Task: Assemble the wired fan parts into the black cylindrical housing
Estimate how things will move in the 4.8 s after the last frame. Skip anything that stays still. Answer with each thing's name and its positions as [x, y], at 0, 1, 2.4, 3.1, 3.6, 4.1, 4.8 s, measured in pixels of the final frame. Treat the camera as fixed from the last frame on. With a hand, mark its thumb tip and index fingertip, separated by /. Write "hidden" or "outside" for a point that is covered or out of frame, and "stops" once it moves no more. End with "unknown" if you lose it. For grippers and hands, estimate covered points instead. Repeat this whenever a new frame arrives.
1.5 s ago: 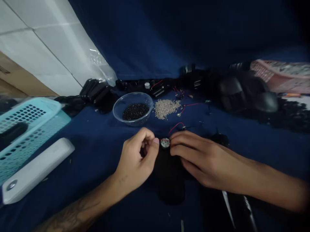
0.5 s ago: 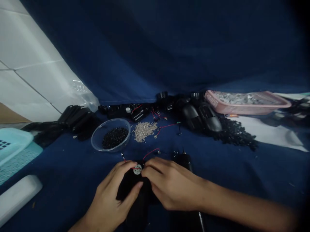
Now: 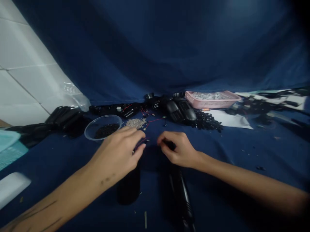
round motor with red wires on a black base: [129, 180] [131, 153] [132, 153] [131, 154] [129, 147] [134, 146] [133, 149]
black cylindrical housing shell: [173, 111] [165, 106] [152, 121] [150, 123] [140, 126] [144, 120] [142, 120]
left hand: [143, 144]/[144, 138] [152, 132]/[156, 127] [148, 127]/[152, 127] [147, 127]/[148, 129] [142, 121]/[144, 118] [149, 124]/[148, 122] [147, 127]/[147, 123]
right hand: [164, 145]/[159, 146] [173, 118]/[172, 107] [163, 132]/[159, 126] [160, 130]/[160, 119] [151, 130]/[151, 123] [152, 137]/[151, 120] [152, 138]/[150, 120]

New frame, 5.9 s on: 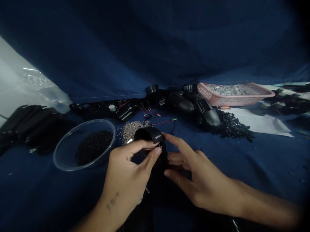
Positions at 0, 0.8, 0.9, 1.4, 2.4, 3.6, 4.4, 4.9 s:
round motor with red wires on a black base: [140, 200] [140, 199] [140, 199] [142, 200] [137, 219] stops
black cylindrical housing shell: [154, 150] [159, 148] [160, 149] [156, 143] hidden [147, 171] [149, 168] [147, 168]
left hand: [160, 149]/[158, 144] [160, 142]/[149, 128] [162, 144]/[153, 134] [157, 146]/[134, 166] unknown
right hand: [169, 173]/[161, 137] [170, 165]/[164, 134] [170, 167]/[164, 135] [171, 170]/[164, 131] [190, 158]/[177, 141] [233, 145]/[228, 142] [228, 141]/[235, 142] [226, 141]/[229, 140]

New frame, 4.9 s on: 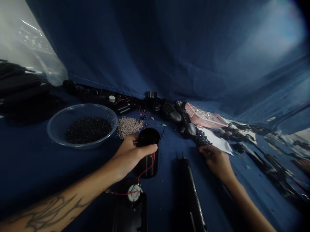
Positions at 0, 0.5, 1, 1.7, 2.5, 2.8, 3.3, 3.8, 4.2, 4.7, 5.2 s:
black cylindrical housing shell: [148, 155] [149, 155] [145, 152] [149, 148] [150, 151] [150, 153] [148, 154] [147, 152] [150, 146] [152, 147] [157, 152]
small black plastic piece: hidden [185, 138] [158, 140] [165, 142] [162, 149] [163, 151] [161, 149] [159, 145] hidden hidden hidden
left hand: [159, 145]/[152, 149] [159, 146]/[151, 150] [158, 143]/[157, 142] [157, 138]/[156, 140] [163, 149]/[164, 141] [162, 152]/[165, 143] [159, 148]/[161, 145] [158, 145]/[159, 142] [157, 138]/[154, 140] [158, 138]/[154, 134] [164, 144]/[160, 141]
right hand: [200, 149]/[201, 149] [186, 139]/[185, 137] [161, 142]/[160, 138] [170, 148]/[165, 146] [163, 156]/[164, 154] [163, 159]/[164, 156] [163, 156]/[162, 154] [160, 152]/[159, 151] [145, 171]/[155, 148] [152, 164]/[157, 151] [157, 169]/[165, 160]

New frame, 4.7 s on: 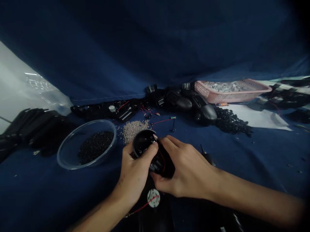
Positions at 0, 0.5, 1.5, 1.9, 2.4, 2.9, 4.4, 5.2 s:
black cylindrical housing shell: [153, 153] [156, 160] [155, 158] [155, 160] [155, 156] [149, 157] [151, 166] [152, 152]
left hand: [157, 142]/[153, 137] [163, 148]/[159, 145] [166, 148]/[165, 148] [163, 149]/[165, 150] [158, 144]/[152, 139] [146, 144]/[154, 143] [144, 149]/[154, 152] [143, 140]/[155, 139]
right hand: [156, 173]/[161, 155] [160, 180]/[169, 168] [151, 182]/[166, 163] [156, 176]/[165, 165] [157, 170]/[162, 154] [157, 179]/[157, 156] [154, 186]/[160, 167] [151, 170]/[166, 161]

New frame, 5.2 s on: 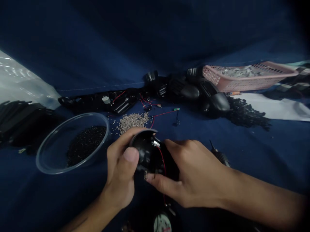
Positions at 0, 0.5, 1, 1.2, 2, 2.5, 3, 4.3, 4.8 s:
round motor with red wires on a black base: [162, 224] [162, 224] [151, 212] [157, 210] [180, 202] [179, 200] [181, 200] [177, 206] [178, 196]
black cylindrical housing shell: [151, 153] [141, 153] [131, 153] [131, 158] [136, 172] [135, 166] [136, 168] [135, 177] [137, 173]
right hand: [149, 176]/[168, 163] [148, 179]/[161, 157] outside/[136, 207] outside [157, 178]/[138, 166] [155, 175]/[138, 169] [159, 173]/[145, 171] [158, 191]/[142, 196] [158, 169]/[150, 169]

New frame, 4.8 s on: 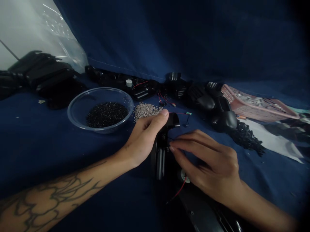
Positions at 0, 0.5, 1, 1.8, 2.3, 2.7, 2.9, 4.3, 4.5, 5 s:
round motor with red wires on a black base: [186, 176] [186, 176] [185, 177] [186, 176] [188, 177] [192, 179] [192, 181] [191, 193] stops
black cylindrical housing shell: [162, 146] [163, 146] [164, 148] [160, 149] [162, 149] [167, 146] [167, 148] [175, 149] [172, 150] [172, 148]
left hand: [168, 111]/[171, 134] [168, 109]/[172, 135] [173, 114]/[159, 137] [175, 115]/[159, 137] [176, 117]/[161, 138] [174, 115]/[165, 139] [178, 116]/[166, 140] [185, 116]/[165, 137] [181, 115]/[164, 137] [176, 117]/[163, 138]
right hand: [177, 149]/[173, 146] [178, 150]/[173, 147] [176, 150]/[173, 149] [172, 155]/[168, 153] [169, 153]/[168, 149] [172, 151]/[172, 148] [168, 152]/[171, 150] [187, 150]/[176, 150] [183, 149]/[174, 149] [183, 150]/[173, 151]

